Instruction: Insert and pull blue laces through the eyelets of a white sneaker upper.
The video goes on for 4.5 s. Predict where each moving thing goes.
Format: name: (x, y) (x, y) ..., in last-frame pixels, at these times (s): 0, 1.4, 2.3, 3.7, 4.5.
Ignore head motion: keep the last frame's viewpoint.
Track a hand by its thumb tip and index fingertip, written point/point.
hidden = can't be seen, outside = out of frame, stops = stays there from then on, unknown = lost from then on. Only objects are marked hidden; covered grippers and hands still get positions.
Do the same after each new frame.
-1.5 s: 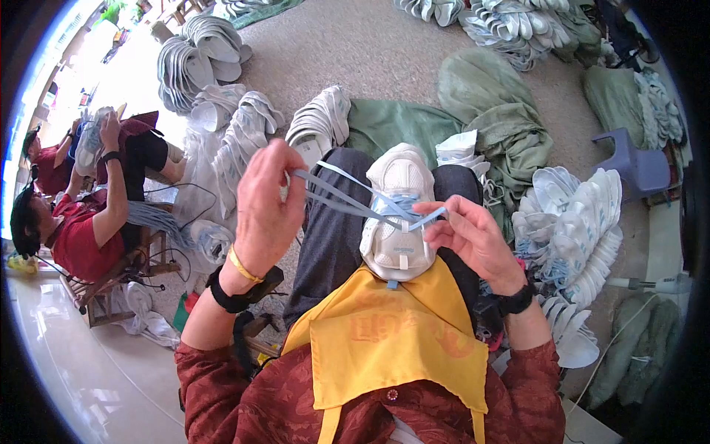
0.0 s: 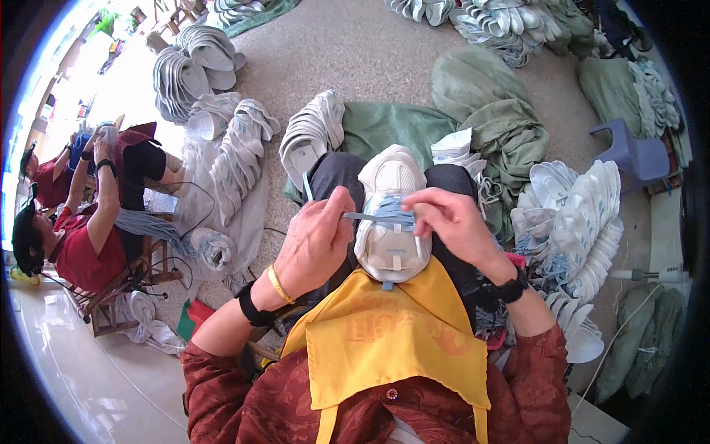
left hand: (346, 217)/(349, 211) (393, 236)/(385, 231) (396, 269)/(393, 252) (391, 267)/(390, 262) (394, 268)/(390, 263)
right hand: (420, 205)/(410, 203) (444, 222)/(441, 204) (416, 232)/(421, 227) (416, 228)/(420, 228) (411, 232)/(415, 227)

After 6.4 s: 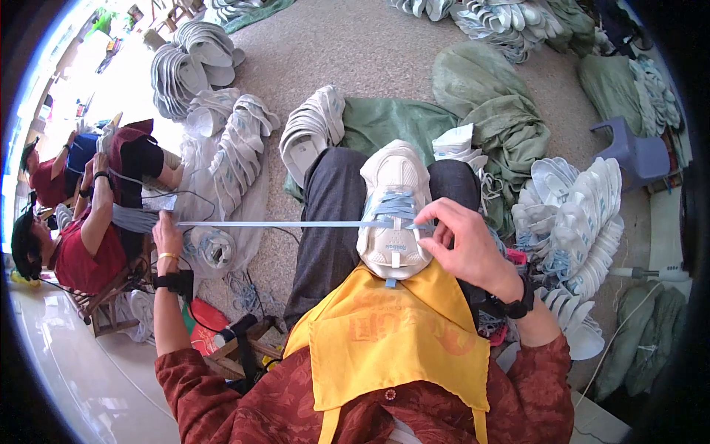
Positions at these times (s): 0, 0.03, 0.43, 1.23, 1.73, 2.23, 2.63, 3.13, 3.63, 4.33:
left hand: (175, 216)/(171, 207) (176, 217)/(172, 210) (333, 229)/(329, 211) (375, 247)/(375, 238) (373, 243)/(371, 231) (357, 228)/(352, 225) (354, 229)/(348, 227) (356, 230)/(352, 222) (376, 231)/(370, 222) (367, 232)/(364, 224)
right hand: (422, 244)/(424, 223) (422, 249)/(424, 226) (409, 257)/(408, 251) (400, 267)/(392, 239) (414, 254)/(410, 234) (454, 229)/(456, 224) (461, 233)/(460, 226) (475, 238)/(476, 226) (428, 229)/(436, 228) (449, 244)/(452, 234)

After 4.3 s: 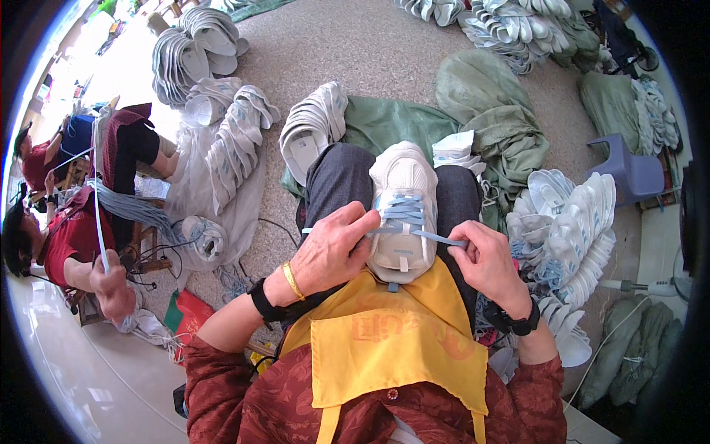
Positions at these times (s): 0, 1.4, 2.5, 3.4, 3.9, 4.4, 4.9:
left hand: (370, 238)/(369, 229) (155, 195)/(152, 192) (345, 241)/(334, 238) (377, 220)/(361, 217) (380, 219)/(366, 216) (382, 219)/(368, 215) (372, 222)/(363, 219)
right hand: (450, 252)/(453, 242) (570, 246)/(566, 241) (450, 245)/(435, 242) (427, 233)/(417, 218) (406, 246)/(396, 233) (454, 226)/(452, 220) (438, 225)/(441, 223)

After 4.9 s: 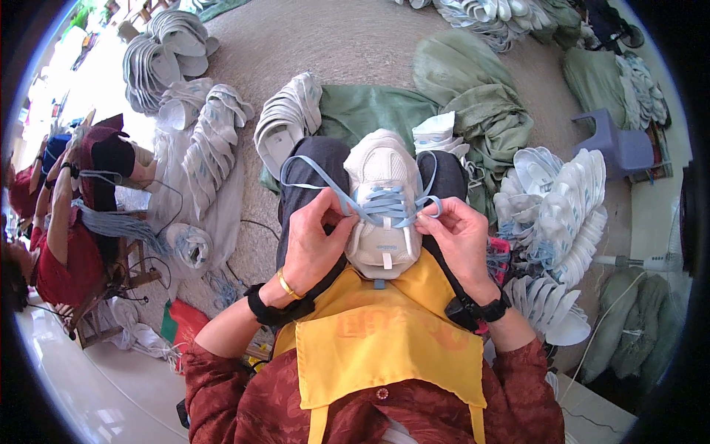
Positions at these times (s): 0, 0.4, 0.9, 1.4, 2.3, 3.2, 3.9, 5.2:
left hand: (352, 217)/(342, 215) (348, 218)/(336, 217) (352, 215)/(335, 214) (358, 216)/(349, 216) (359, 225)/(354, 216) (381, 226)/(375, 225) (328, 223)/(326, 206) (360, 244)/(348, 232)
right hand: (421, 215)/(424, 212) (410, 223)/(416, 217) (409, 231)/(417, 216) (421, 231)/(420, 216) (375, 230)/(376, 222) (463, 220)/(459, 234) (459, 235)/(457, 223) (428, 215)/(423, 209)

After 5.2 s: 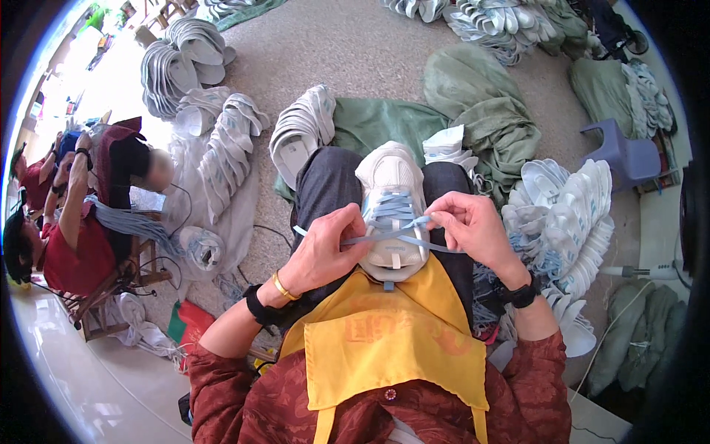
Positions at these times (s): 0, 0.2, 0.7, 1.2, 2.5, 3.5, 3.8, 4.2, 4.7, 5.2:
light blue shoelace: (393, 220) (392, 218) (391, 214) (387, 218) (390, 215) (390, 214) (391, 214) (392, 204) stops
left hand: (368, 244)/(357, 232) (368, 245)/(357, 239) (362, 235)/(351, 231) (288, 249)/(277, 243) (226, 240)/(220, 239) (175, 212)/(171, 209) (179, 146)/(176, 143) (289, 229)/(283, 229) (342, 236)/(336, 234) (347, 225)/(338, 225)
right hand: (433, 218)/(429, 212) (426, 226)/(423, 225) (430, 224)/(428, 208) (433, 247)/(434, 228) (524, 239)/(520, 233) (547, 220)/(543, 218) (522, 197)/(520, 205) (474, 215)/(464, 213) (428, 221)/(424, 217) (418, 227)/(423, 220)

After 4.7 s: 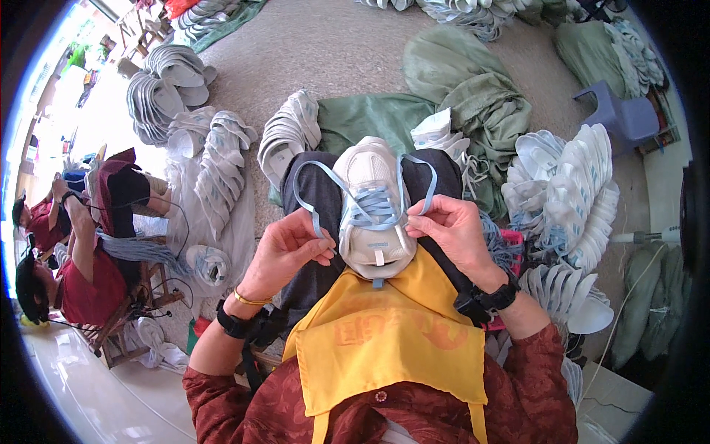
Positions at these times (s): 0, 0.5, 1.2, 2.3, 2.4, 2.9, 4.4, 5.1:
light blue shoelace: (372, 205) (371, 206) (372, 207) (373, 210) (370, 205) (368, 198) (374, 222) (377, 219)
left hand: (326, 243)/(320, 243) (332, 232)/(323, 233) (343, 227)/(331, 226) (357, 242)/(341, 232) (352, 240)/(341, 228) (349, 237)/(340, 228) (301, 261)/(289, 253) (337, 231)/(336, 224)
right hand: (414, 217)/(409, 213) (404, 224)/(408, 216) (412, 240)/(416, 221) (395, 245)/(393, 239) (378, 250)/(376, 242) (363, 233)/(370, 229) (522, 226)/(522, 231) (443, 251)/(439, 239)

